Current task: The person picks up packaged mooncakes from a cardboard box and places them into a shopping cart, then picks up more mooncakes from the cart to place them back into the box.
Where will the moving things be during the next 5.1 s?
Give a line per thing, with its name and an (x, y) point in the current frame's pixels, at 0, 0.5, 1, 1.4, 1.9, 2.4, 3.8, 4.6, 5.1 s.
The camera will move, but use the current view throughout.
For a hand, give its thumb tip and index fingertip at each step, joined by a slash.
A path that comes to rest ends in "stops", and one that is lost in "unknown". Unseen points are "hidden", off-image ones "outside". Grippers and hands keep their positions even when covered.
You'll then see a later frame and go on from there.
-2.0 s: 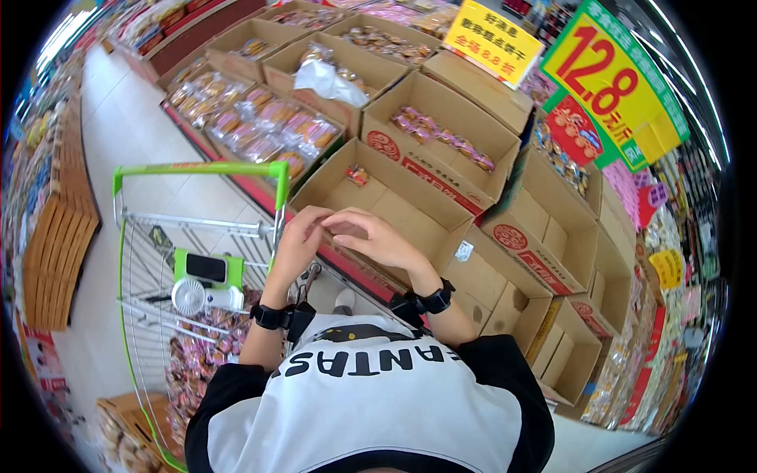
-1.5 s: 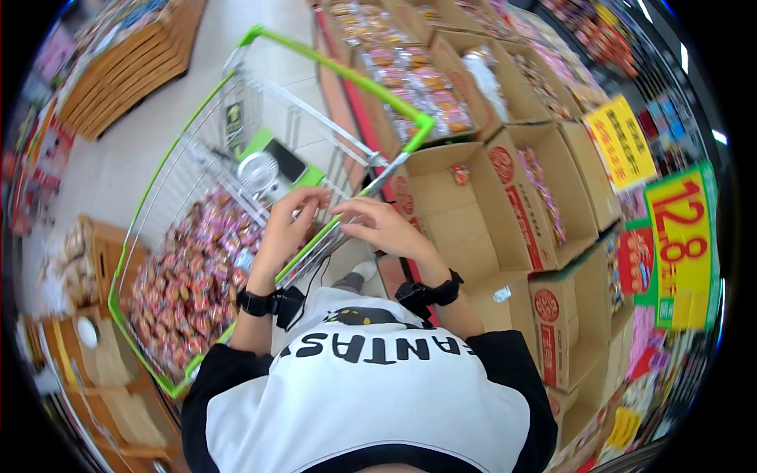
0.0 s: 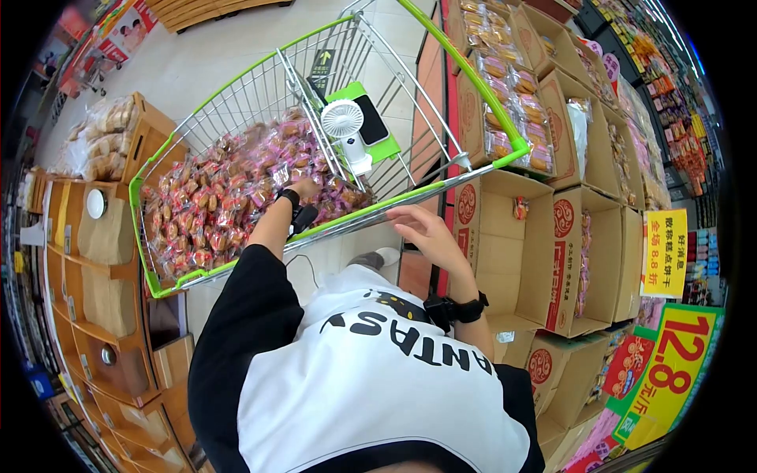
pink-wrapped mooncake: hidden hidden hidden (312, 181) (311, 179) (359, 219) (380, 218) stops
left hand: (317, 192)/(313, 191) (312, 202)/(310, 200) (318, 194)/(318, 198) (308, 177)/(313, 178) (286, 183)/(300, 176) (317, 203)/(335, 200) (259, 192)/(257, 181) (252, 176)/(249, 179) (235, 149)/(236, 153)
right hand: (398, 225)/(391, 210) (399, 224)/(391, 210) (396, 225)/(389, 210) (393, 225)/(385, 212) (372, 221)/(365, 206) (360, 222)/(366, 202) (381, 220)/(387, 201) unknown

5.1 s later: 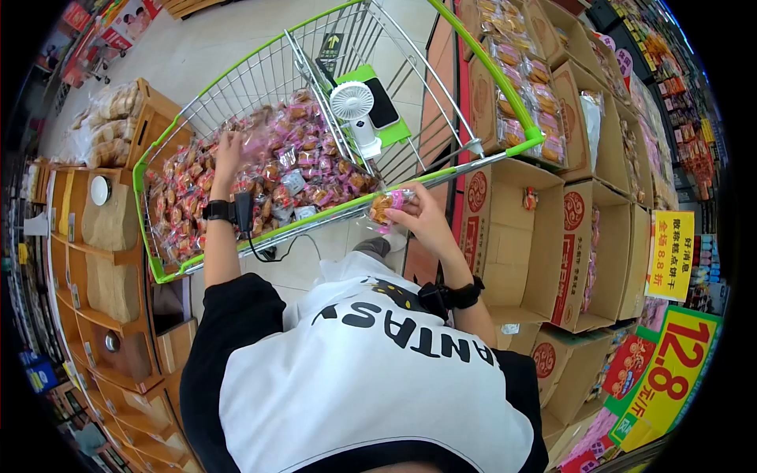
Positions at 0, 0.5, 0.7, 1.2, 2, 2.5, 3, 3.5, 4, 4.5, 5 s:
pink-wrapped mooncake: (387, 207) (418, 193) (443, 193) (514, 210) (597, 288) (662, 371) (675, 322) (605, 286) (593, 283) (587, 280) (584, 279)
pink-wrapped mooncake: (252, 144) (292, 102) (361, 112) (488, 142) (580, 204) (650, 262) (661, 265) (607, 262) (590, 262) stops
left hand: (241, 132)/(242, 135) (270, 90)/(269, 89) (340, 101)/(338, 81) (478, 148)/(490, 116) (579, 187)/(582, 186) (653, 248)/(652, 256) (659, 270)/(655, 257) (601, 262)/(609, 261) (582, 260)/(590, 260) stops
right hand: (388, 209)/(395, 190) (426, 191)/(428, 174) (450, 194)/(454, 175) (515, 214)/(529, 200) (580, 297)/(614, 282) (649, 370)/(666, 375) (667, 317)/(675, 317) (603, 287)/(604, 289) (590, 284)/(593, 283) (585, 281)/(591, 280) (580, 279)/(588, 279)

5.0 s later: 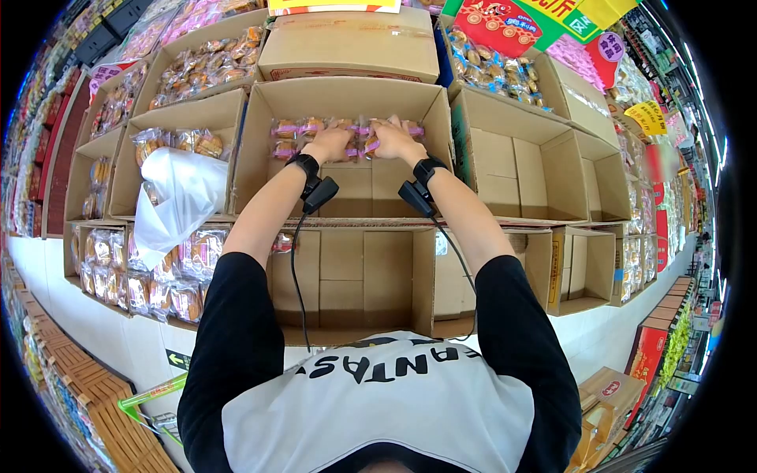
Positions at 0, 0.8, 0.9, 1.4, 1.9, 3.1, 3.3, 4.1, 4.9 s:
left hand: (345, 158)/(349, 135) (345, 160)/(347, 131) (345, 159)/(348, 131) (344, 159)/(347, 133) (331, 119)/(335, 108) (307, 404)/(304, 395) (300, 436)/(294, 428) outside (285, 449)/(285, 445)
right hand: (375, 153)/(374, 132) (373, 152)/(370, 130) (375, 152)/(371, 130) (375, 149)/(368, 130) (376, 131)/(376, 123) (326, 412)/(314, 408) (319, 440)/(307, 439) (334, 463)/(325, 464) (327, 445)/(319, 443)

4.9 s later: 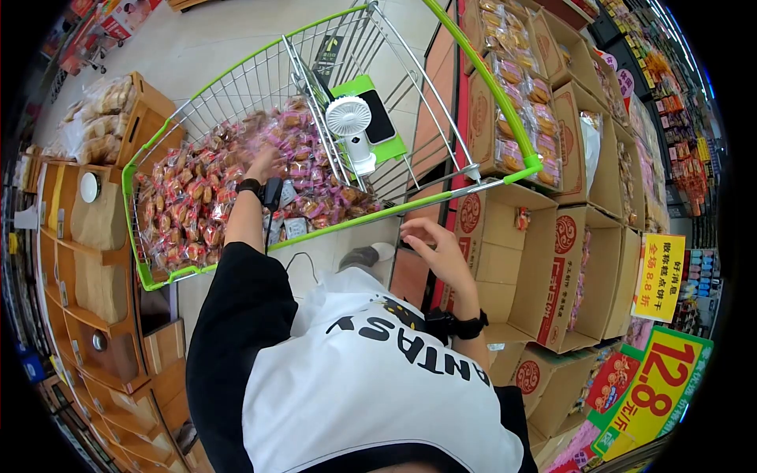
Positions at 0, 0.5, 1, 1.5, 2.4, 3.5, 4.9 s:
pink-wrapped mooncake: hidden hidden (267, 155) (329, 221) (369, 256) (413, 234) (507, 264)
left hand: (278, 145)/(278, 145) (266, 144)/(271, 142) (256, 147)/(271, 148) (259, 222)/(303, 226) (301, 177)/(319, 185) (263, 151)/(251, 144) (475, 175)/(501, 138)
right hand: (410, 236)/(407, 225) (407, 233)/(404, 223) (408, 236)/(404, 225) (375, 233)/(375, 206) (386, 260)/(376, 241) (415, 250)/(411, 220) (487, 266)/(505, 248)

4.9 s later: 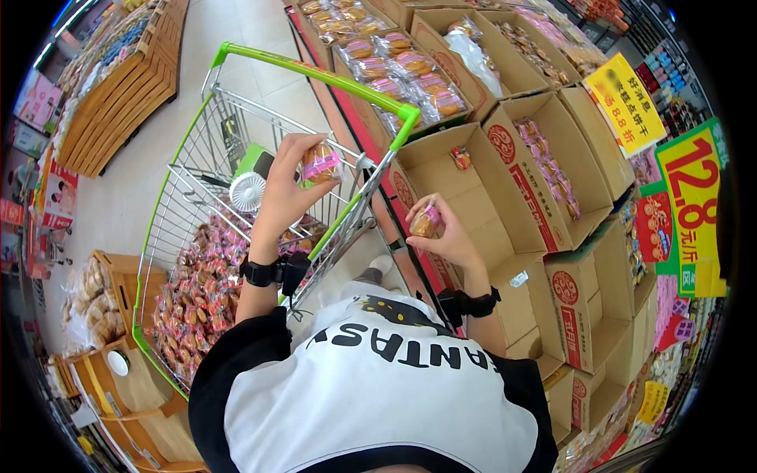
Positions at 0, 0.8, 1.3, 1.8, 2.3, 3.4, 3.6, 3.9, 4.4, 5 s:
pink-wrapped mooncake: (426, 222) (553, 227) (660, 225) (637, 176) (582, 200) (564, 211) stops
pink-wrapped mooncake: (319, 163) (479, 160) (561, 164) (581, 137) (558, 143) (551, 136) (553, 139) (551, 140) (535, 133) (516, 143)
left hand: (333, 177)/(325, 133) (480, 178)/(497, 139) (558, 183)/(581, 152) (583, 152)/(597, 130) (558, 153)/(571, 137) (554, 146)/(561, 128) (554, 148)/(562, 131) (549, 148)/(563, 132) (532, 132)/(553, 122) (527, 113)/(536, 104)
right hand: (410, 237)/(419, 208) (534, 238)/(549, 208) (646, 223)/(668, 210) (628, 180)/(639, 169) (571, 205)/(579, 197) (559, 215)/(570, 204) (555, 220)/(572, 204) (562, 200)/(574, 190) (542, 136)/(536, 126) (517, 138)/(519, 143)

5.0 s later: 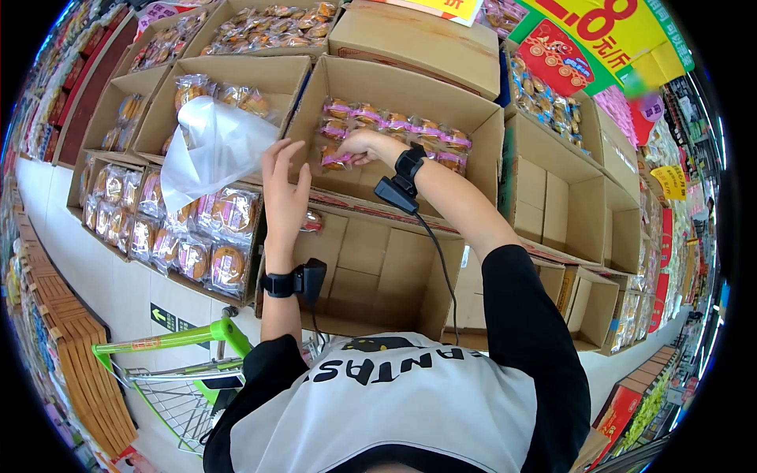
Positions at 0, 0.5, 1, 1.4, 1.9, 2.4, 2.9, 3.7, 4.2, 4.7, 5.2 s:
left hand: (303, 163)/(302, 140) (297, 177)/(299, 159) (298, 179)/(304, 164) (299, 178)/(305, 163) (299, 178)/(306, 163) (296, 181)/(301, 167) (299, 238)/(306, 225) (259, 433)/(256, 426) outside/(243, 470) (255, 441)/(254, 437) (276, 420)/(271, 413)
right hand: (331, 154)/(339, 151) (326, 148)/(333, 145) (332, 174)/(332, 169) (328, 177)/(323, 162) (329, 179)/(324, 166) (335, 165)/(334, 158) (385, 197)/(365, 188) (293, 432)/(279, 425) (293, 458)/(284, 454) (303, 454)/(294, 450) (301, 448)/(292, 444)

